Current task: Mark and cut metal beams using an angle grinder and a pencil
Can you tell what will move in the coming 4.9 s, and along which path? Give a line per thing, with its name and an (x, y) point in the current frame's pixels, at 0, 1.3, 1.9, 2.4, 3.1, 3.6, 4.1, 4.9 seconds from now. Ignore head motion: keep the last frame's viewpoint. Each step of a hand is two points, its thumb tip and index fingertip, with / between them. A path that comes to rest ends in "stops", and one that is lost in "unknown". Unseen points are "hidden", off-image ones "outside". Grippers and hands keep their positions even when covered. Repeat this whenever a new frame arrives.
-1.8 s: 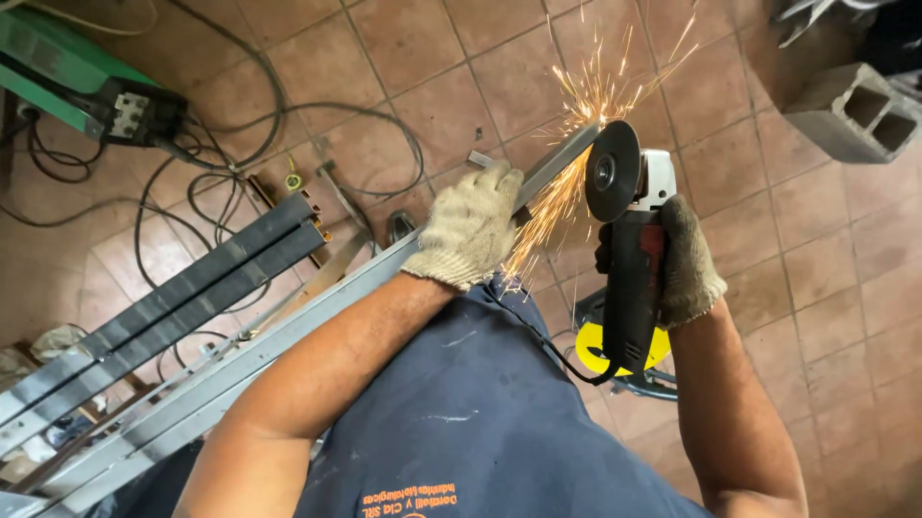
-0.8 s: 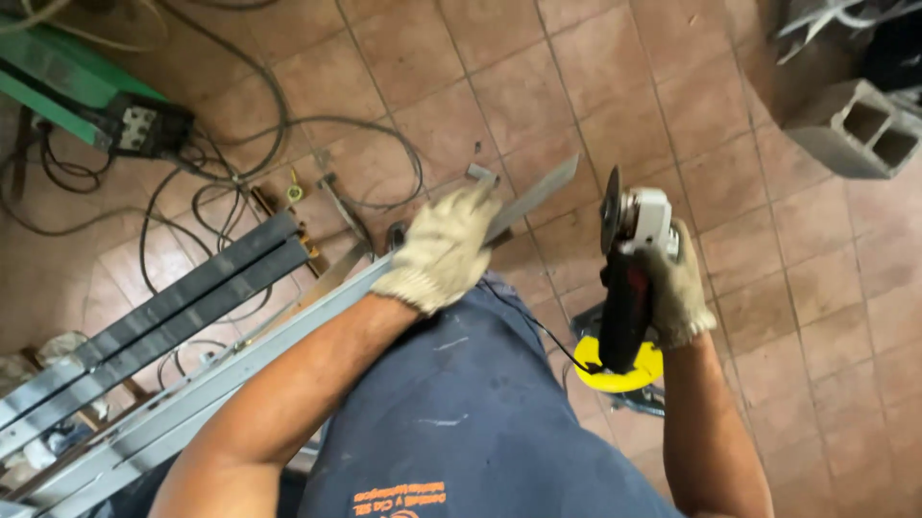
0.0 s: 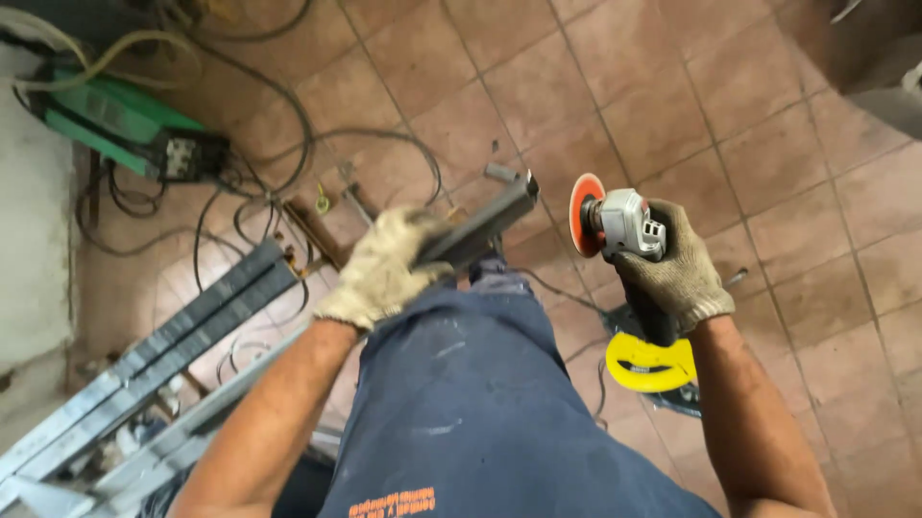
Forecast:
angle grinder: (631, 252) (598, 238) (597, 206) (596, 179) (590, 232) (597, 229) (598, 204) (591, 225)
short square steel tube: (396, 273) (389, 295) (381, 303) (379, 301) (376, 304) stops
left hand: (448, 270)/(445, 222) (469, 279)/(461, 214) (472, 269)/(459, 212) (468, 274)/(455, 216) (472, 271)/(455, 218) stops
right hand: (609, 258)/(641, 206) (606, 283)/(605, 198) (616, 242)/(598, 169) (615, 213)/(607, 142) (606, 270)/(596, 197) (612, 268)/(607, 193) (611, 242)/(610, 174) (608, 262)/(598, 187)

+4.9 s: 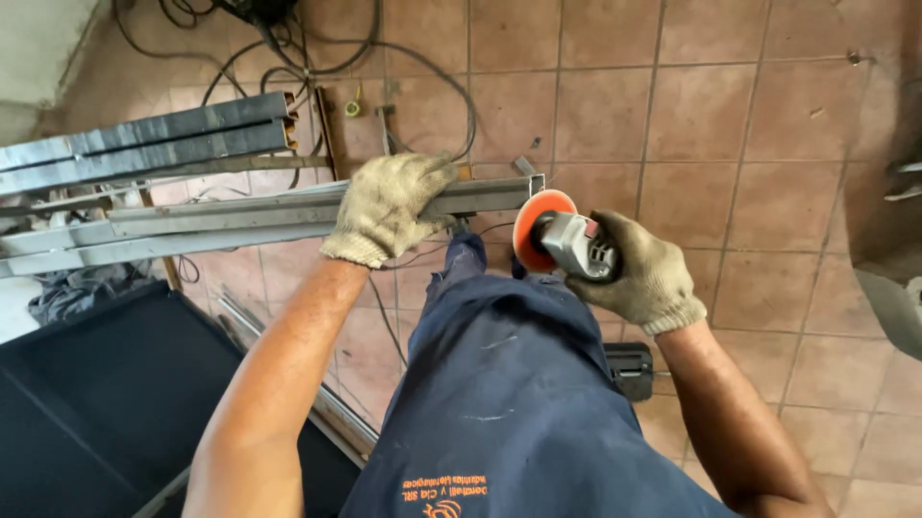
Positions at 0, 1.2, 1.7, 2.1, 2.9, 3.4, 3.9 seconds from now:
angle grinder: (569, 243) (678, 272) (657, 277) (604, 307) (540, 295) (534, 291) (534, 285)
short square steel tube: (339, 206) (287, 199) (324, 226) (318, 212) (393, 211) (397, 202) (392, 199)
left hand: (448, 225)/(455, 168) (197, 203)/(214, 205) (298, 243)/(301, 252) (461, 221)/(478, 168) (489, 217)/(484, 185) stops
right hand: (565, 283)/(594, 213) (681, 276)/(708, 225) (652, 277)/(684, 227) (597, 295)/(633, 265) (523, 294)/(577, 270) (521, 283)/(570, 260) (520, 277)/(567, 256)

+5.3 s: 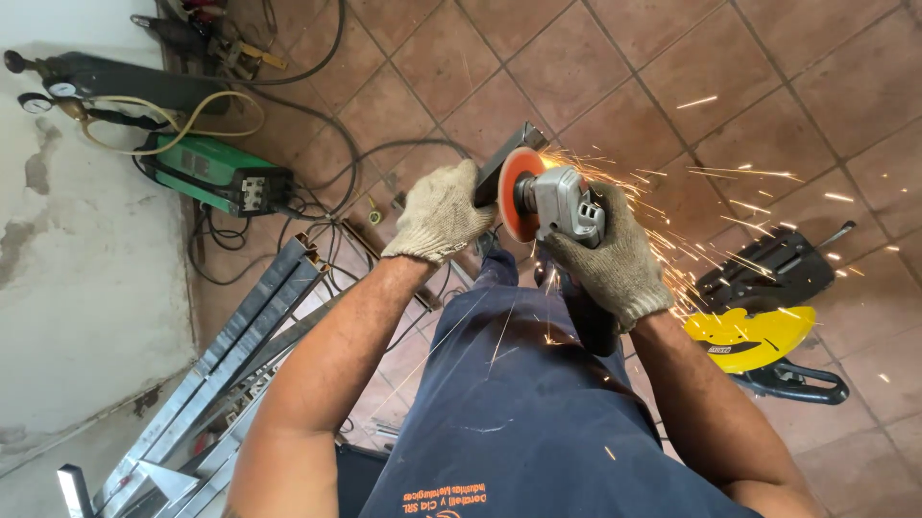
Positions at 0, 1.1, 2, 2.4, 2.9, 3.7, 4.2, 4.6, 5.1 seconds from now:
angle grinder: (565, 230) (569, 233) (572, 239) (551, 223) (565, 233) (555, 227) (554, 223) (586, 235) (604, 233)
short square steel tube: (411, 248) (411, 248) (411, 247) (409, 249) (412, 248) (414, 250) (412, 251) (411, 246) (401, 266)
left hand: (505, 210)/(469, 193) (505, 210)/(470, 192) (499, 207)/(470, 193) (499, 208)/(473, 193) (501, 208)/(473, 193) (504, 209)/(476, 192) (509, 214)/(481, 194) (499, 207)/(473, 190) (507, 215)/(488, 178)
right hand: (546, 238)/(582, 188) (549, 239)/(583, 190) (550, 247)/(591, 197) (528, 233)/(570, 180) (543, 238)/(580, 191) (532, 236)/(573, 184) (527, 233)/(573, 181) (570, 234)/(609, 195) (594, 274)/(632, 202)

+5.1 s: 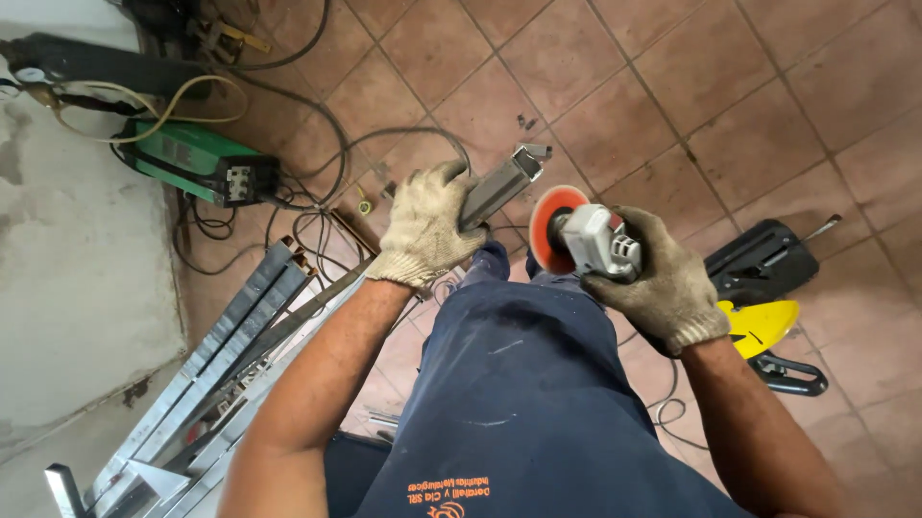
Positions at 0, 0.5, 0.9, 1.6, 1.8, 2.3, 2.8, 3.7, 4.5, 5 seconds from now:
angle grinder: (594, 245) (608, 196) (612, 193) (584, 141) (583, 125) (581, 122) (598, 126) (609, 171) (598, 147) (582, 161)
short square steel tube: (389, 273) (378, 273) (385, 279) (385, 289) (383, 291) (380, 292) (380, 291) (383, 289) (382, 290) (378, 296)
left hand: (497, 222)/(477, 184) (482, 228)/(474, 183) (490, 213)/(462, 193) (494, 212)/(469, 193) (486, 222)/(467, 190) (488, 217)/(468, 192) (480, 229)/(466, 195) (482, 224)/(468, 191) (484, 227)/(467, 192) (482, 231)/(465, 200)
right hand: (583, 286)/(623, 213) (602, 238)/(622, 168) (637, 238)/(617, 159) (617, 180)/(565, 106) (621, 160)/(575, 82) (619, 160)/(571, 83) (630, 169)/(589, 86) (641, 208)/(607, 129) (631, 183)/(591, 106) (626, 188)/(569, 123)

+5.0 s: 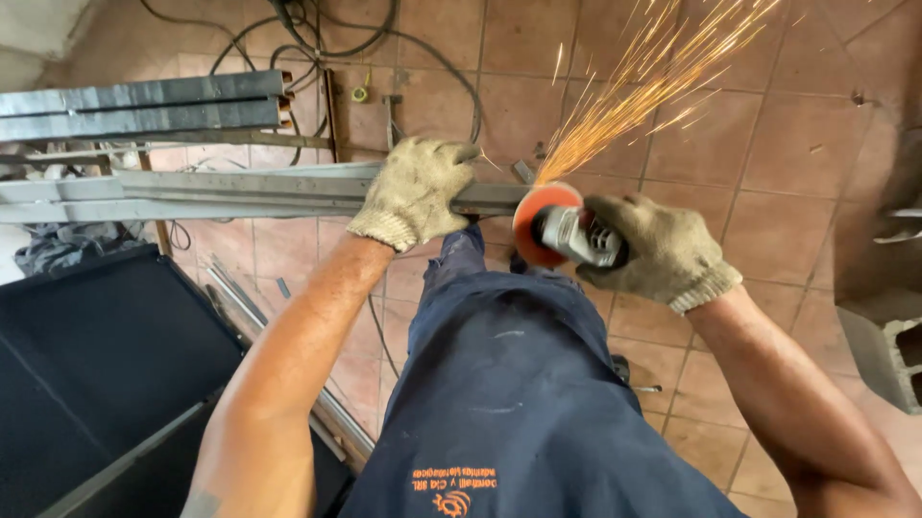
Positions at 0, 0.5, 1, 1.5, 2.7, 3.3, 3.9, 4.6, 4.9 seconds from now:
angle grinder: (572, 233) (568, 266) (568, 245) (569, 241) (583, 220) (573, 266) (577, 280) (125, 318) (51, 332)
short square steel tube: (331, 191) (336, 191) (333, 190) (334, 190) (335, 190) (333, 188) (357, 158) (357, 158) (347, 154)
left hand: (460, 217)/(468, 182) (461, 218)/(472, 180) (459, 217)/(467, 185) (465, 211)/(467, 184) (458, 212)/(469, 183) (460, 218)/(471, 181) (455, 300)/(453, 262) (142, 395)/(162, 345) (76, 400)/(88, 348)
right hand: (582, 277)/(587, 200) (583, 308)/(576, 235) (583, 294)/(579, 216) (572, 287)/(578, 206) (582, 269)/(599, 186) (581, 309)/(585, 231) (567, 285)/(593, 224) (223, 297)/(189, 244) (258, 250)/(274, 215)

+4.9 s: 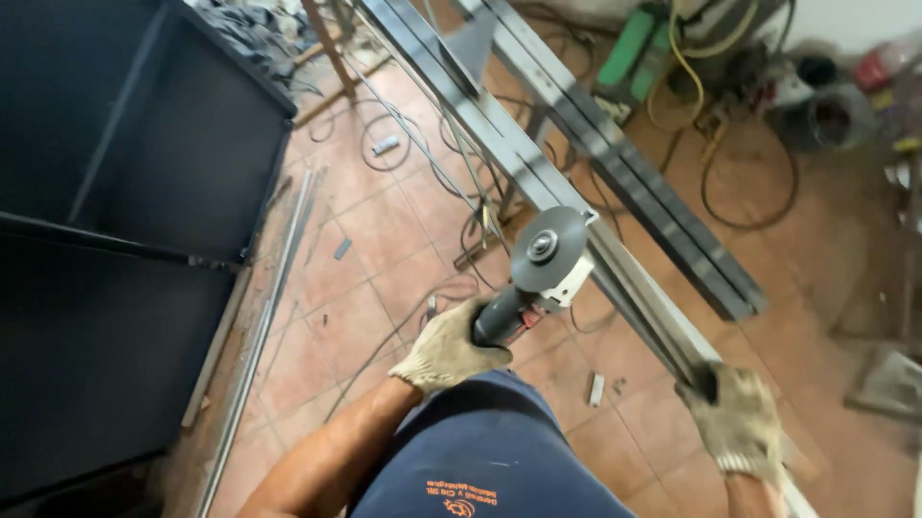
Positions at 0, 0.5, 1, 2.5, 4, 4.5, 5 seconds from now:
angle grinder: (533, 285) (346, 122) (129, 2) outside outside outside hidden
short square steel tube: (677, 338) (595, 184) (396, 5) outside (430, 55) (442, 60) (515, 169)
triangular metal square: (467, 52) (467, 52) (467, 52) (467, 52) (467, 52) (480, 67) (520, 283)
left hand: (503, 356)/(502, 304) (353, 202)/(347, 162) (134, 77)/(138, 44) outside outside outside (502, 125)/(520, 115)
right hand: (678, 386)/(704, 375) (552, 213)/(586, 190) outside outside (498, 65)/(513, 67) (467, 83)/(465, 79) (492, 276)/(496, 292)

